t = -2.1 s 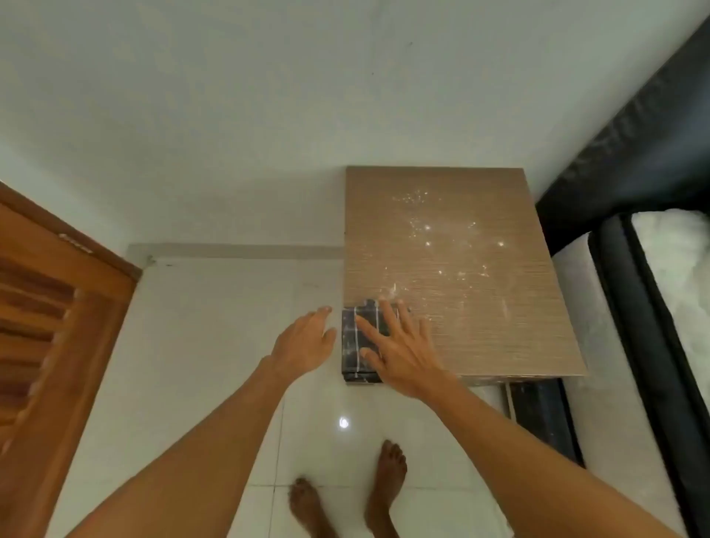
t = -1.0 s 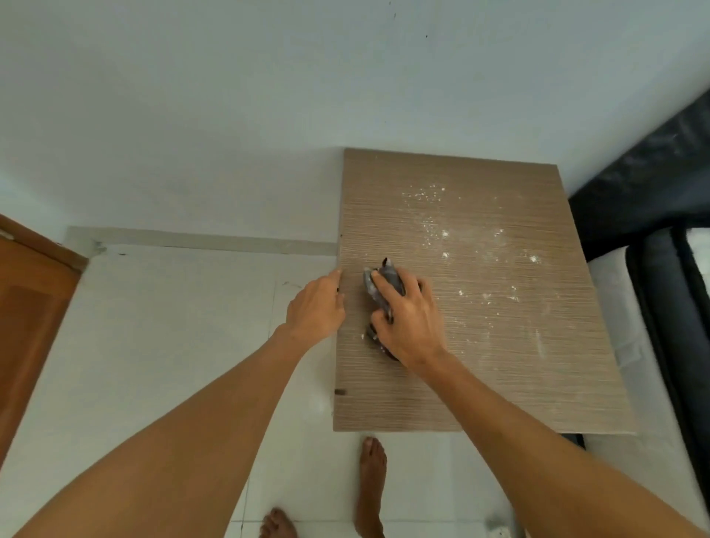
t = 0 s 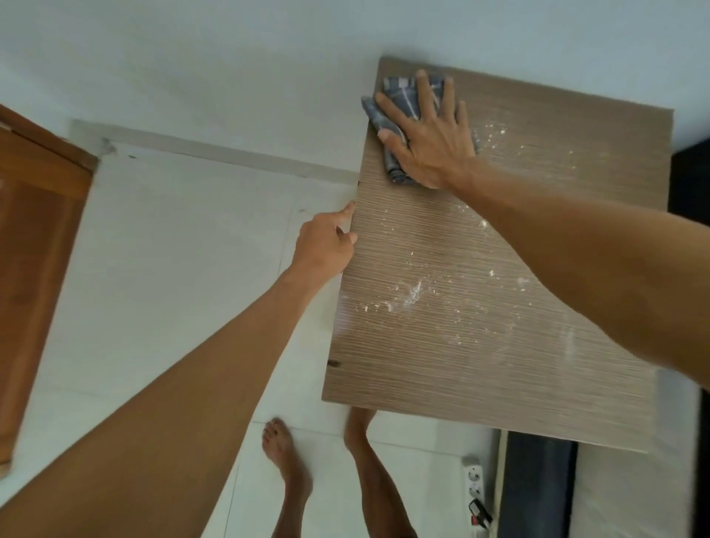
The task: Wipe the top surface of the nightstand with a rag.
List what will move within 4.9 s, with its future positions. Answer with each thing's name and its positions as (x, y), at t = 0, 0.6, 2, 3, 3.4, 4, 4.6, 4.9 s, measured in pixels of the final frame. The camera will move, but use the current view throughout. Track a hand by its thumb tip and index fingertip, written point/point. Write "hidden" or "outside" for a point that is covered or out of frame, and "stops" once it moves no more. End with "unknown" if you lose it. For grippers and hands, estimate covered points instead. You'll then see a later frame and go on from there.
grey plaid rag: (413, 126) (387, 300) (477, 102) (457, 246) (427, 366) (480, 367) (548, 120) (554, 127)
left hand: (353, 234)/(349, 201) (334, 239)/(347, 214) (425, 244)/(422, 182) (397, 240)/(408, 182) (397, 289)/(406, 236) (437, 310)/(446, 256) (499, 253)/(497, 195) (497, 254)/(498, 192)
right hand: (384, 131)/(387, 95) (359, 316)/(357, 276) (490, 134)/(464, 78) (441, 256)/(444, 205) (405, 378)/(400, 331) (480, 391)/(452, 351) (556, 144)/(538, 105) (534, 144)/(526, 102)

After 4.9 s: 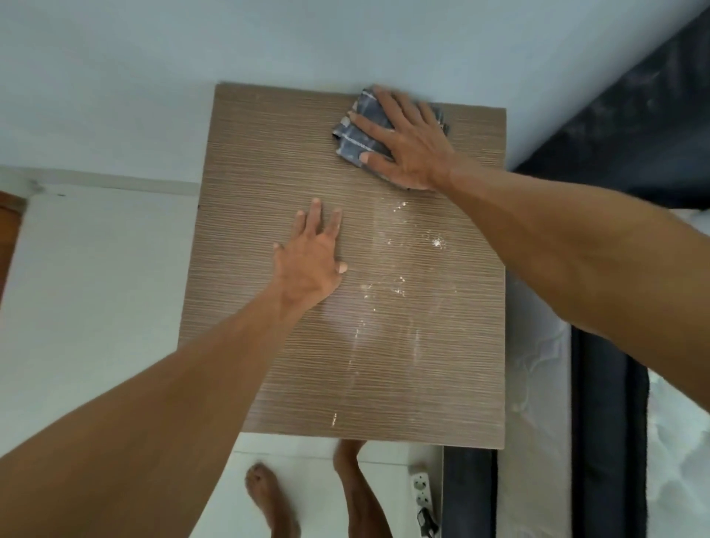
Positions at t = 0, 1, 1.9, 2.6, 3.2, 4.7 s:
grey plaid rag: (383, 135) (337, 381) (417, 295) (443, 162) (434, 302) (479, 146)
left hand: (342, 262)/(334, 203) (292, 351)/(291, 298) (363, 339)/(353, 288) (392, 313)/(387, 254) (393, 315)/(388, 256) (455, 282)/(451, 224)
right hand: (361, 154)/(356, 114) (308, 408)/(307, 362) (440, 329)/(411, 289) (426, 165)/(435, 127) (412, 312)/(416, 266) (474, 157)/(475, 120)

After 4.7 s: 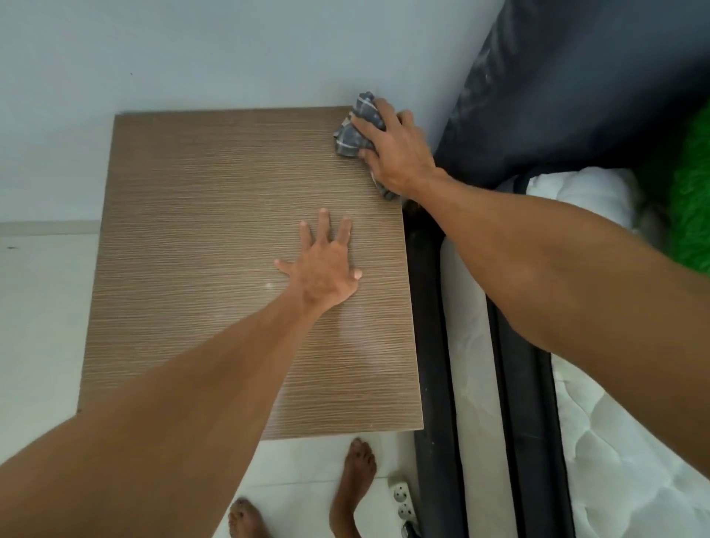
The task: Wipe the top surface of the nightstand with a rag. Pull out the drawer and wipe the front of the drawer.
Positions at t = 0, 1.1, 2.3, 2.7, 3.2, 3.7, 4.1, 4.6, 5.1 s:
grey plaid rag: (366, 140) (378, 354) (222, 470) (146, 463) (146, 448) (261, 434) (345, 429) (421, 471) (281, 463)
left hand: (360, 270)/(348, 215) (313, 342)/(318, 294) (132, 484)/(125, 463) (120, 464)/(123, 433) (125, 472)/(121, 445) (136, 494)/(138, 448) (198, 487)/(202, 440) (200, 487)/(200, 441) (191, 491)/(193, 441)
right hand: (362, 150)/(359, 118) (364, 377)/(367, 331) (236, 504)/(220, 468) (167, 486)/(140, 456) (170, 475)/(142, 442) (278, 474)/(262, 434) (356, 461)/(349, 424) (420, 483)/(434, 454) (286, 483)/(284, 454)

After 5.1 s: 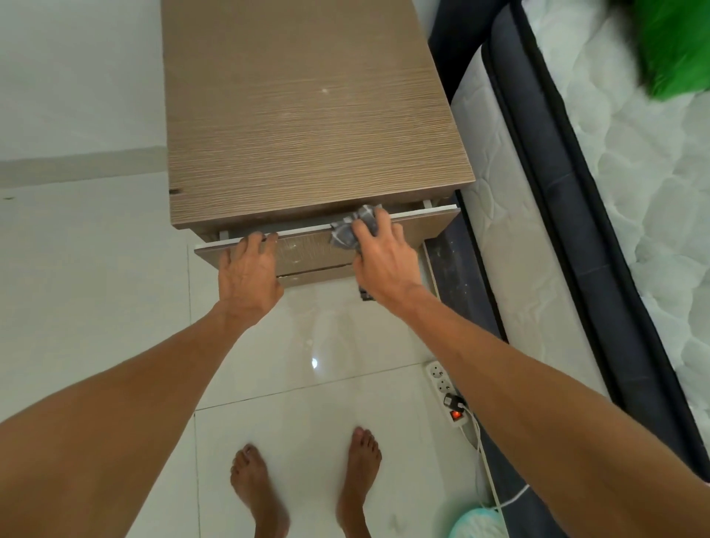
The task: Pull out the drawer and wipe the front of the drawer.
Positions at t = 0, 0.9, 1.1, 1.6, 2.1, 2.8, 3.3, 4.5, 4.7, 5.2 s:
grey plaid rag: (357, 236) (466, 255) (447, 251) (430, 242) (405, 228) (252, 256) (257, 284) (262, 260) (248, 290) (282, 293)
wood-grain drawer: (328, 245) (330, 247) (328, 252) (314, 262) (310, 261) (327, 273) (335, 269) (335, 265) stops
left hand: (274, 284)/(271, 235) (261, 280)/(251, 239) (222, 278)/(211, 246) (204, 255)/(206, 243) (197, 253)/(207, 245) (187, 255)/(206, 246) (222, 262)/(208, 241) (222, 259)/(228, 233) (214, 276)/(217, 254) (226, 281)/(224, 259)
right hand: (363, 254)/(358, 229) (469, 247)/(484, 236) (453, 253)/(482, 232) (430, 242)/(463, 228) (390, 231)/(428, 221) (224, 271)/(225, 255) (260, 300)/(232, 300) (266, 275)/(248, 263) (256, 299)/(234, 294) (292, 303)/(276, 292)

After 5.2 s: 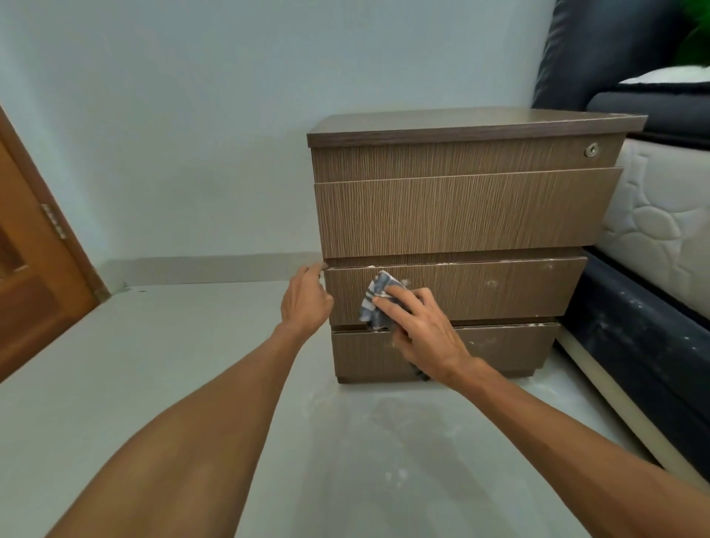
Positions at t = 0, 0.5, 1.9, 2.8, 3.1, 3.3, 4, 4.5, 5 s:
grey plaid rag: (385, 305) (328, 272) (558, 270) (491, 291) (389, 311) (358, 323) (406, 383) (401, 375) (402, 374)
left hand: (317, 289)/(322, 262) (314, 292)/(318, 279) (362, 288)/(366, 267) (329, 277)/(340, 271) (326, 271)/(337, 270) (328, 273)/(341, 269) (332, 285)/(325, 273) (331, 281)/(323, 275) (326, 316)/(323, 310)
right hand: (395, 330)/(378, 297) (345, 290)/(326, 259) (568, 292)/(564, 262) (486, 281)/(518, 299) (393, 295)/(417, 328) (359, 309)/(358, 330) (404, 362)/(401, 361) (402, 355)/(398, 350) (402, 356)/(397, 349)

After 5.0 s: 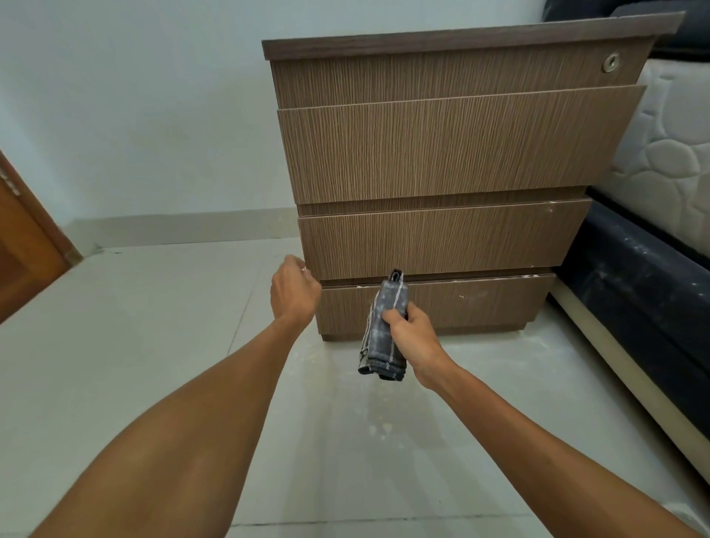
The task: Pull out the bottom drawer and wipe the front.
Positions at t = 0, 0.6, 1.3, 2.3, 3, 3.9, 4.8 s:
grey plaid rag: (385, 329) (388, 325) (349, 299) (575, 321) (392, 323) (372, 342) (563, 337)
wood-grain drawer: (433, 304) (431, 306) (437, 317) stops
left hand: (303, 269)/(300, 264) (312, 304)/(315, 284) (310, 305)/(311, 299) (307, 305)/(311, 303) (310, 304)/(326, 296) (312, 300)/(326, 293) (334, 313)/(304, 307)
right hand: (385, 310)/(380, 304) (389, 307)/(384, 299) (359, 320)/(358, 291) (585, 314)/(596, 314) (379, 316)/(377, 306) (383, 336)/(371, 328) (569, 329)/(566, 327)

